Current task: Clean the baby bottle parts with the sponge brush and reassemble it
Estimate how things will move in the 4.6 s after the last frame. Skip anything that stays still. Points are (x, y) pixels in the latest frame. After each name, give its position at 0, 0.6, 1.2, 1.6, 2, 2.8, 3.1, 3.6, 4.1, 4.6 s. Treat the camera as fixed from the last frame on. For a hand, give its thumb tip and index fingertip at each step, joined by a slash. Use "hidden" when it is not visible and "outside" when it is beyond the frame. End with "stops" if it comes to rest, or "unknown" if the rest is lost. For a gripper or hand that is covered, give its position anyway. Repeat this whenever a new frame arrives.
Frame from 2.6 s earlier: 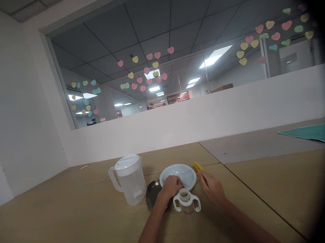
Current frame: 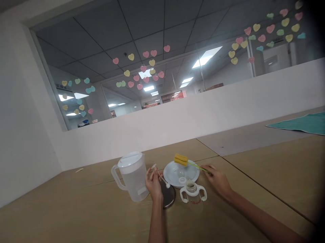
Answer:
yellow sponge brush with green handle: (192, 165) (194, 165) (196, 167) (194, 173) (193, 174) (191, 171) (192, 172) (195, 165) (196, 163) (196, 162)
clear nipple with weighted straw: (161, 177) hidden hidden (159, 191) stops
clear dome bottle cap: (181, 173) (181, 173) (181, 173) hidden hidden (176, 169) (175, 172) (161, 179) (162, 181) (162, 183)
left hand: (157, 169)/(151, 168) (160, 181)/(162, 181) (163, 177)/(163, 176) (178, 175)/(178, 179) (178, 176)/(170, 168) (176, 175)/(174, 164) (171, 173)/(164, 165) (162, 178)/(157, 174) (162, 181)/(163, 179) (190, 174)/(190, 176)

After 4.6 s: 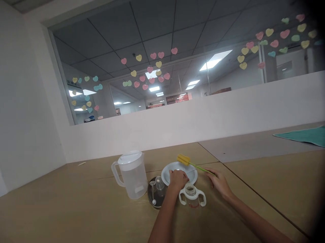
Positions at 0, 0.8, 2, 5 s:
yellow sponge brush with green handle: (194, 166) (197, 178) (185, 177) (193, 172)
white screw collar ring: (180, 183) (180, 183) (167, 179) (166, 195)
left hand: (188, 177)/(187, 179) (162, 185)/(162, 182) (167, 179)/(166, 171) unknown
right hand: (206, 171)/(202, 169) (209, 177)/(206, 179) (200, 176)/(198, 180) (207, 173)/(205, 176)

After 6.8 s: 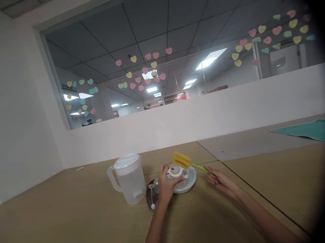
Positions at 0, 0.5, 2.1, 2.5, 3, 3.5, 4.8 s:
yellow sponge brush with green handle: (193, 165) (193, 173) (206, 173) (200, 182) (199, 183) (199, 177) (199, 177)
clear baby bottle with white handles: (176, 175) (167, 179) (177, 187) (191, 200) stops
clear nipple with weighted straw: (152, 196) (152, 196) (152, 196) (152, 196) (152, 196) hidden (163, 178)
thin wire straw brush: (175, 180) (175, 180) (175, 180) (175, 180) (175, 180) (175, 180) (171, 160)
left hand: (184, 177)/(175, 166) (172, 178)/(168, 169) (181, 189)/(169, 177) (199, 204)/(191, 186) (189, 199)/(182, 180) (153, 190)/(154, 192) (164, 177)/(163, 176)
right hand: (205, 167)/(210, 174) (204, 166)/(204, 165) (211, 169)/(208, 172) (204, 184)/(199, 181) (200, 189)/(206, 197) (191, 171)/(194, 171) (177, 145)/(180, 157)

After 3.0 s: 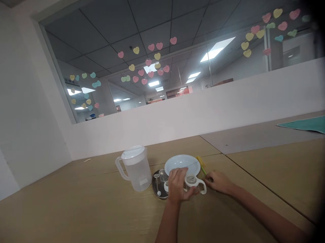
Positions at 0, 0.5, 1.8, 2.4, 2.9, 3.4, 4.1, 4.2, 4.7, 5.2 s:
clear nipple with weighted straw: (157, 184) hidden (168, 167) (173, 168) (172, 168) (173, 171) (170, 170) (170, 169) (171, 168) (173, 169)
thin wire straw brush: (184, 165) (184, 165) (178, 149) (175, 160) (174, 161) hidden hidden hidden hidden (174, 161)
left hand: (193, 185)/(187, 169) (158, 178)/(159, 180) (169, 167)/(168, 166) (174, 168)/(175, 167) (173, 167)/(174, 167) (177, 169)/(178, 171) (173, 168)/(175, 168) stops
right hand: (203, 177)/(209, 185) (195, 162)/(197, 162) (182, 137)/(185, 148) (169, 152)/(180, 161) (170, 152)/(181, 163) unknown

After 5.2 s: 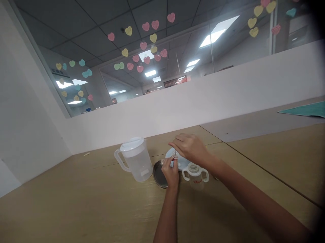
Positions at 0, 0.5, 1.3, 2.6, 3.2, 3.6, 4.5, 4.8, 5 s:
clear nipple with weighted straw: (174, 159) (173, 160) (171, 159) (183, 151) (184, 151) (184, 158) (192, 164) (198, 179) (207, 181)
white screw collar ring: hidden hidden hidden hidden (165, 166) (164, 159) (170, 157) (172, 159) (175, 158)
thin wire straw brush: (175, 151) (180, 144) (187, 152) (182, 161) (182, 161) hidden hidden hidden hidden
left hand: (175, 158)/(177, 158) (177, 157)/(178, 155) (172, 158)/(173, 157) (167, 169)/(170, 168) (159, 165)/(160, 162) (161, 163)/(159, 159) (167, 160)/(165, 155) (169, 161)/(169, 154) (171, 162)/(171, 154)
right hand: (171, 143)/(177, 147) (182, 127)/(188, 134) (192, 141)/(192, 139) (182, 148)/(181, 152) (177, 147)/(180, 150) (185, 159)/(185, 159) (193, 168)/(193, 162) (196, 170)/(192, 161) (183, 168)/(175, 151)

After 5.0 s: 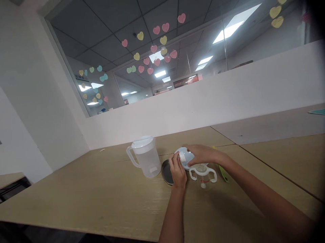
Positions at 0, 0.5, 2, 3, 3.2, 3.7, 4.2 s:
white screw collar ring: (182, 157) (187, 150) (197, 143) (206, 162) (206, 162) (202, 161) (200, 165)
left hand: (178, 160)/(179, 153) (183, 158)/(184, 157) (201, 169)/(200, 162) (199, 167)/(199, 163) (199, 167)/(195, 159) (200, 168)/(193, 158) (207, 173)/(193, 156)
right hand: (190, 166)/(182, 150) (188, 155)/(181, 151) (196, 146)/(198, 146) (206, 160)/(204, 157) (205, 160)/(202, 157) (202, 160)/(198, 157) (203, 161)/(194, 159)

